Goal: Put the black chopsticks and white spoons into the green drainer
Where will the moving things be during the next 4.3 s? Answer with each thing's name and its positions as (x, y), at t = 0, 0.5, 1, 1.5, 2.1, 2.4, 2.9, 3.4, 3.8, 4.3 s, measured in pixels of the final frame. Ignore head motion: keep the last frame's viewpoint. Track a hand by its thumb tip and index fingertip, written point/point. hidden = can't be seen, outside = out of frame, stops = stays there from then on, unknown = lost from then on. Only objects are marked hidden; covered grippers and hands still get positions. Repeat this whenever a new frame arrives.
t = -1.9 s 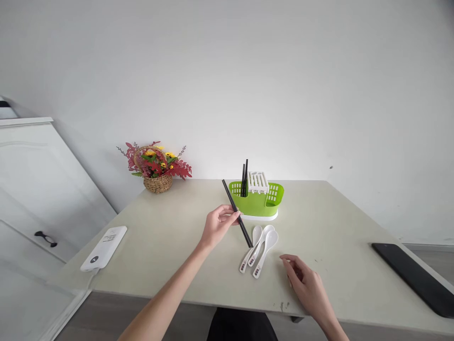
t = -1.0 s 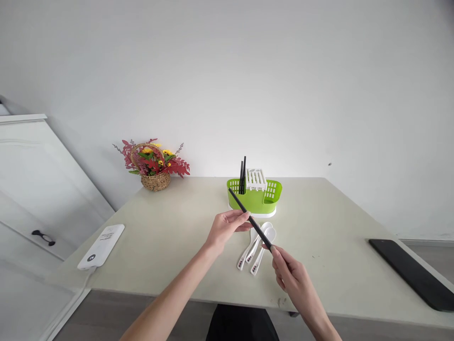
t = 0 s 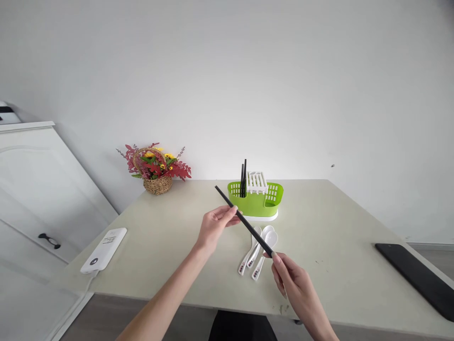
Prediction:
pair of black chopsticks: (243, 221) (209, 161) (236, 175) (239, 178) stops
white soup spoon: (249, 252) (249, 252) (249, 252) (249, 252) (249, 252) (249, 252) (250, 248) (238, 246) (214, 231) (213, 184)
left hand: (238, 209)/(238, 211) (209, 155)/(205, 157) (242, 176)/(236, 178) (242, 178)/(238, 178) (220, 207)/(219, 212) (230, 222)/(229, 226) (261, 236)/(255, 226) (244, 229)/(238, 233) (219, 213)/(216, 218) (205, 176)/(201, 171)
right hand: (275, 258)/(263, 259) (302, 255)/(294, 259) unknown

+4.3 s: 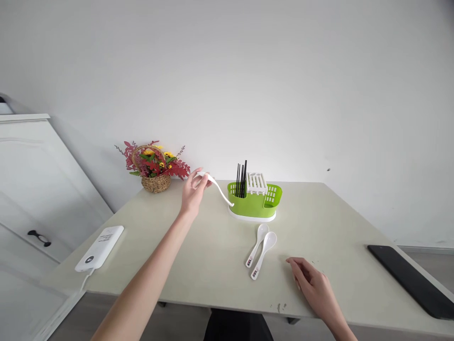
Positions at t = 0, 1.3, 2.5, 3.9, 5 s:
white soup spoon: (214, 184) (231, 179) stops
white soup spoon: (258, 243) (258, 243) (258, 243) (226, 180) (232, 187)
left hand: (207, 175)/(203, 170) (233, 178)/(228, 171) (251, 205)/(254, 202) (218, 171)/(213, 170) (227, 187)/(229, 184)

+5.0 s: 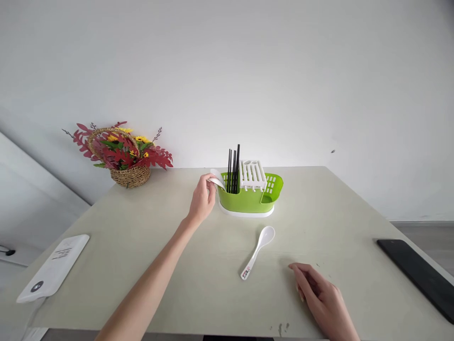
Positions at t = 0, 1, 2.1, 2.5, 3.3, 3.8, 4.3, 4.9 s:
white soup spoon: (258, 250) (258, 250) (224, 256) (213, 178) (229, 189) (222, 189) (219, 188) (215, 189)
left hand: (213, 183)/(216, 180) (205, 196)/(204, 188) (238, 225)/(238, 230) (204, 160)/(201, 152) (225, 186)/(234, 186) (214, 187)/(227, 187) (208, 188)/(221, 182) (203, 190)/(208, 175)

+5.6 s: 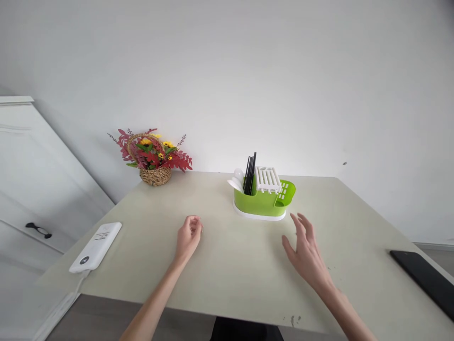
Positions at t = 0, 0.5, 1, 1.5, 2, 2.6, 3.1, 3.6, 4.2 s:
left hand: (201, 221)/(200, 222) (201, 224)/(201, 223) (201, 225)/(202, 225) (203, 224)/(204, 225) (205, 223)/(205, 225) (207, 227)/(207, 227) (206, 241)/(206, 241) (207, 247)/(207, 247) (207, 247)/(207, 246)
right hand: (285, 235)/(291, 215) (273, 223)/(278, 203) (282, 221)/(288, 202) (306, 216)/(316, 201) (334, 205)/(346, 196) (314, 232)/(319, 221) (307, 242)/(312, 228) (307, 243)/(312, 228) unknown

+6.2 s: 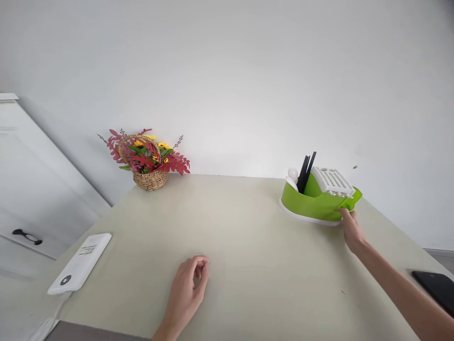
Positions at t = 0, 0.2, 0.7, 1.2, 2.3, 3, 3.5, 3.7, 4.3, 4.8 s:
green utensil drainer: hidden (304, 205) (254, 218) (251, 224) stops
pair of black chopsticks: (303, 173) (303, 173) (303, 173) (303, 173) (230, 186) (165, 226) (150, 256) (146, 257) (138, 279) (138, 279)
bunch of black chopsticks: (308, 172) (308, 172) (308, 172) (308, 172) (308, 172) (308, 172) (308, 172) (308, 172) (308, 172) (233, 192)
left hand: (208, 267)/(208, 268) (208, 267)/(208, 269) (207, 270)/(207, 271) (199, 260)/(201, 261) (239, 159)/(234, 162) (173, 183)/(172, 184) (179, 217)/(173, 219) (176, 219)/(172, 220) (199, 191)/(196, 189) (245, 176)/(244, 181)

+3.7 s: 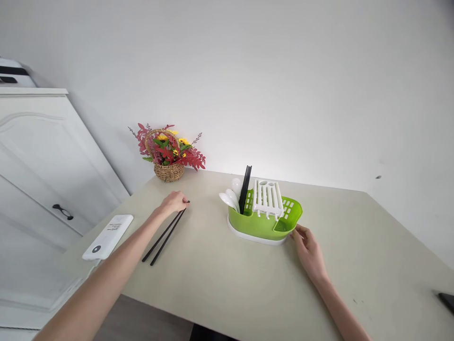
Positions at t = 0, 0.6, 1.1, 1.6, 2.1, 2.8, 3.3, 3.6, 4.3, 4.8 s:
bunch of black chopsticks: (245, 189) (245, 189) (252, 189) (216, 147) (181, 222) (176, 233) (191, 214) stops
white soup spoon: (236, 188) (236, 188) (236, 188) (236, 188) (236, 188) (236, 188) (236, 188) (247, 189) (239, 197) (238, 195)
left hand: (191, 207)/(187, 208) (214, 183)/(211, 181) (261, 172)/(258, 178) (188, 123)/(195, 130) (193, 190)/(192, 192) (202, 208)/(203, 205) (248, 192)/(244, 173) (248, 189)/(248, 184) (242, 191)/(240, 196) (244, 191)/(238, 198)

